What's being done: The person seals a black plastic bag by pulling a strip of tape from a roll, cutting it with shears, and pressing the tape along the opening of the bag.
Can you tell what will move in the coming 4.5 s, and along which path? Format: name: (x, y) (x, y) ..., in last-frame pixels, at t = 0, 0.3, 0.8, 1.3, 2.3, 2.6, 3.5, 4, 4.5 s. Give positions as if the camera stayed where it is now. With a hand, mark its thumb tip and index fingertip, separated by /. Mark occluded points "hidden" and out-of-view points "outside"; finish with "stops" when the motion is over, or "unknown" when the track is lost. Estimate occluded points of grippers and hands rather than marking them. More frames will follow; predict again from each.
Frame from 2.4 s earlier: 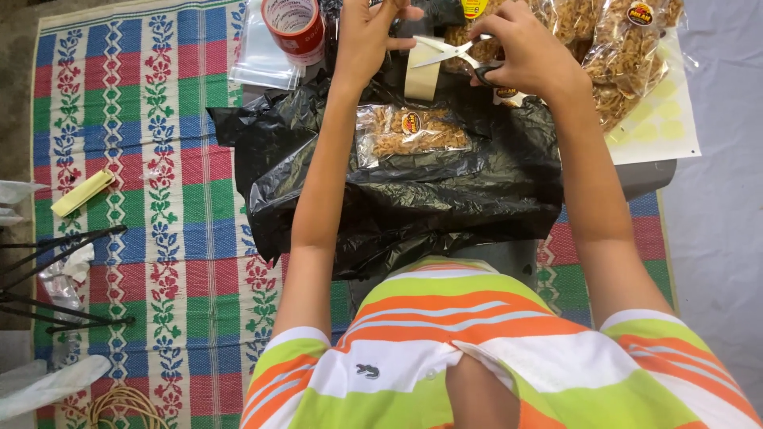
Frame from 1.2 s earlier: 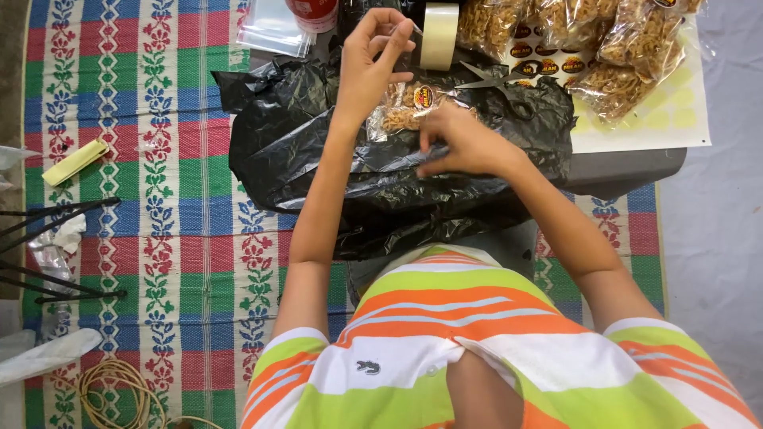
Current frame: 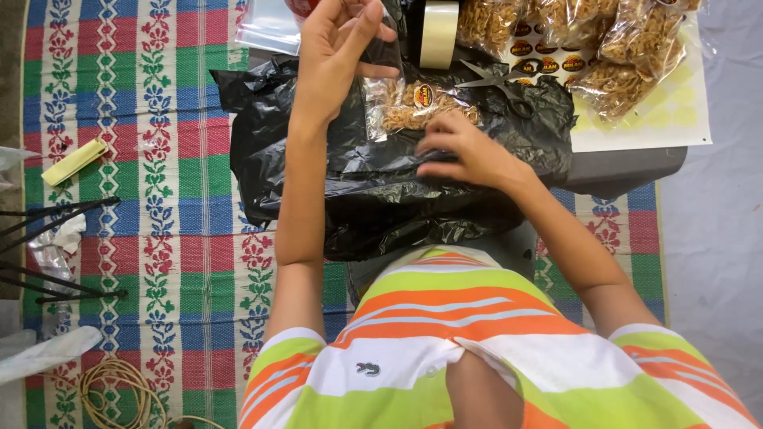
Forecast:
strip of clear tape: (384, 42) (400, 36) (403, 33) (388, 44) (391, 84) (390, 75) (398, 123) (390, 129) (392, 114)
left hand: (376, 20)/outside (393, 17)/outside (396, 7)/outside (389, 19)/(393, 19) (395, 69)/(396, 76) (391, 52)/(393, 57) (407, 109)/(405, 114) (393, 107)/(395, 110) (388, 102)/(391, 110)
right hand: (422, 176)/(419, 155) (435, 195)/(437, 187) (445, 157)/(444, 140) (444, 125)/(444, 119) (426, 149)/(428, 103) (438, 123)/(421, 114) (443, 137)/(435, 128) (441, 134)/(445, 117) (479, 89)/(473, 82)

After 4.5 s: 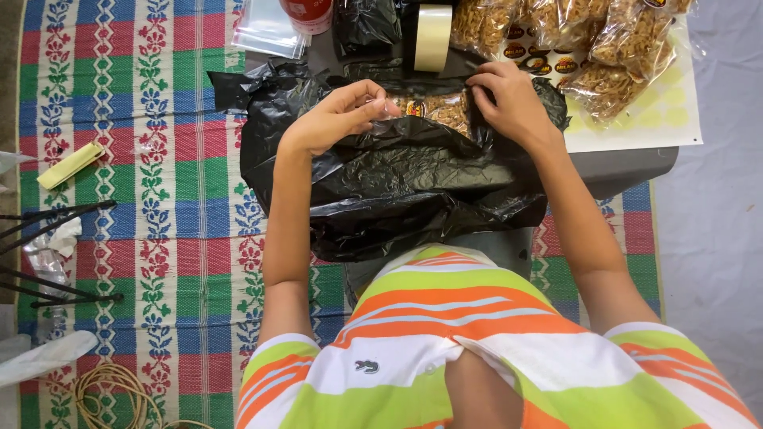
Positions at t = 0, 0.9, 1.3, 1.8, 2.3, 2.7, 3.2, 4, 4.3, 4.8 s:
strip of clear tape: (387, 113) (381, 121) (394, 152) (394, 137) (370, 117) (367, 110) (367, 109) (361, 103) (377, 103) (378, 95)
clear packet of fried snacks: (417, 114) (413, 112) (408, 95) (408, 95) (408, 95) (408, 95) (408, 95) (408, 95) hidden hidden
left hand: (384, 101)/(387, 109) (383, 111)/(388, 117) (397, 144)/(400, 149) (396, 137)/(397, 141) (371, 115)/(374, 121) (367, 107)/(369, 113) (367, 109)/(369, 115) (360, 102)/(362, 106) (375, 102)/(376, 104) (379, 99)/(376, 102)
right hand: (474, 89)/(468, 82) (439, 125)/(441, 118) (441, 124)/(441, 115) (444, 142)/(447, 115) (465, 113)/(464, 108) (474, 117)/(468, 101) (430, 108)/(421, 81) (436, 98)/(441, 76) (437, 97)/(440, 89) (438, 95)/(439, 86)

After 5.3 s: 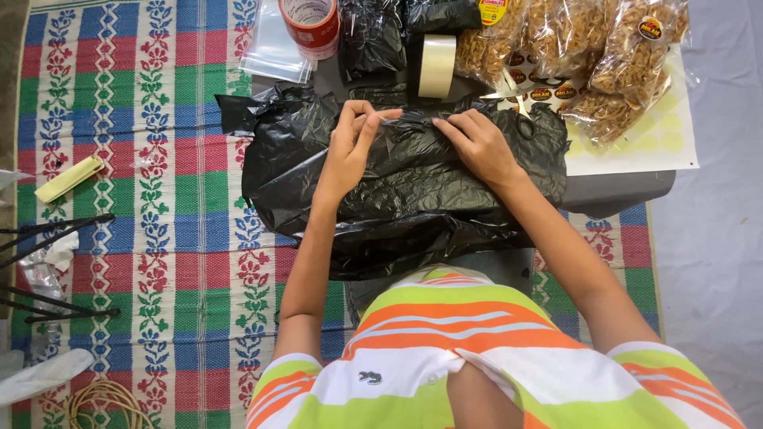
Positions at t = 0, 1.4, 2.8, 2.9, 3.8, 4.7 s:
strip of clear tape: (378, 119) (421, 133) (418, 126) (417, 127) (425, 124) (430, 125)
left hand: (381, 116)/(382, 120) (415, 121)/(415, 119) (407, 121)/(410, 119) (406, 120)/(409, 118) (401, 113)/(404, 116) (406, 119)/(403, 118)
right hand: (448, 127)/(438, 121) (424, 144)/(429, 139) (433, 133)/(429, 116) (435, 132)/(428, 113) (448, 123)/(441, 118) (450, 122)/(462, 94)

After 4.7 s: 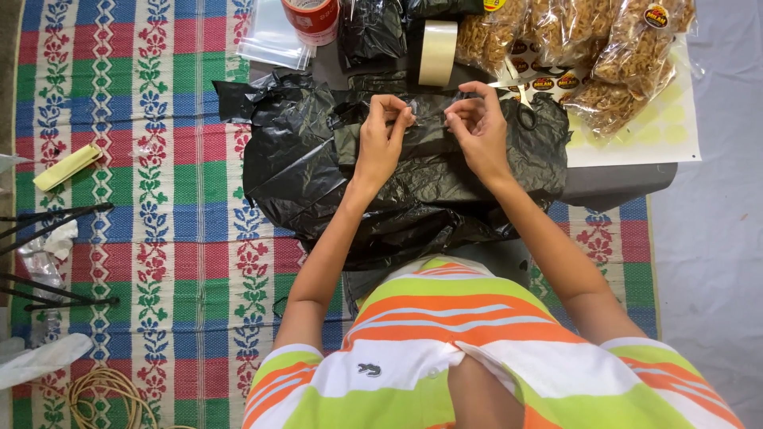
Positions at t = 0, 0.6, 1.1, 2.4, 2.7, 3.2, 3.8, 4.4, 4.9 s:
strip of clear tape: (429, 116) (431, 116) (419, 123) (418, 130) (423, 129) (423, 133) (424, 135) (417, 134) (408, 127)
left hand: (405, 109)/(402, 108) (417, 116)/(422, 107) (400, 130)/(389, 116) (407, 136)/(386, 99) (409, 139)/(397, 105) (418, 142)/(398, 101) (416, 148)/(410, 100) (400, 138)/(397, 90) (390, 126)/(362, 78)
right hand: (450, 112)/(463, 84) (446, 111)/(456, 86) (440, 117)/(446, 91) (436, 122)/(436, 104) (439, 119)/(436, 94) (443, 124)/(436, 93) (439, 122)/(434, 89) (436, 122)/(439, 99) (432, 123)/(438, 107)

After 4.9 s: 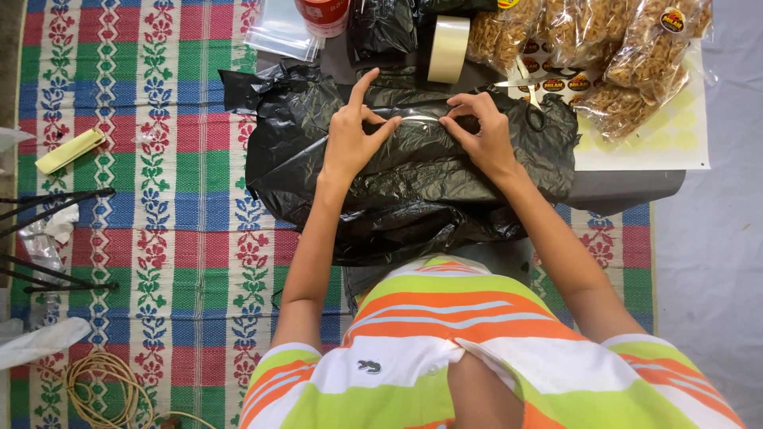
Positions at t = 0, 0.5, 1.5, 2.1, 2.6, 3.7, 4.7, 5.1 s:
roll of clear packing tape: (448, 49) (448, 49) (448, 49) (448, 49) (448, 49) (451, 68) (467, 37) (456, 39)
left hand: (400, 120)/(374, 70) (392, 123)/(391, 102) (413, 124)/(414, 95) (397, 117)/(396, 110) (386, 100)/(383, 101) (466, 103)/(466, 33) (465, 75)/(471, 41) (460, 72)/(451, 19)
right hand: (443, 119)/(450, 102) (446, 115)/(441, 114) (430, 131)/(432, 97) (469, 123)/(474, 94) (484, 101)/(489, 101) (468, 47)/(455, 61) (473, 45)/(460, 32) (455, 49)/(445, 39)

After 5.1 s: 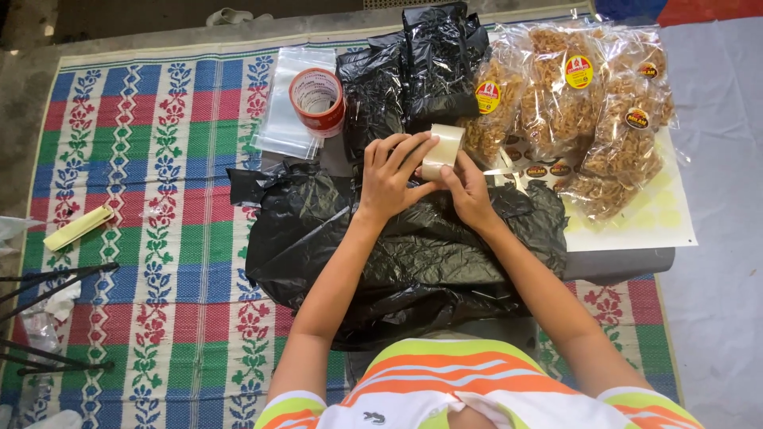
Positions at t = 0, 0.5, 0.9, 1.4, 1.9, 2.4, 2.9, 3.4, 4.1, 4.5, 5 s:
left hand: (448, 179)/(436, 139) (443, 176)/(433, 146) (432, 175)/(430, 145) (427, 175)/(427, 145) (428, 176)/(435, 149) (435, 172)/(433, 150) (431, 174)/(432, 165) (432, 172)/(441, 149) (427, 176)/(436, 148) (429, 178)/(441, 145) (435, 173)/(438, 154)
right hand: (442, 161)/(432, 150) (439, 162)/(430, 154) (435, 165)/(428, 158) (432, 169)/(428, 160) (432, 168)/(427, 155) (431, 169)/(428, 165) (431, 172)/(434, 170) (432, 172)/(433, 167) stops

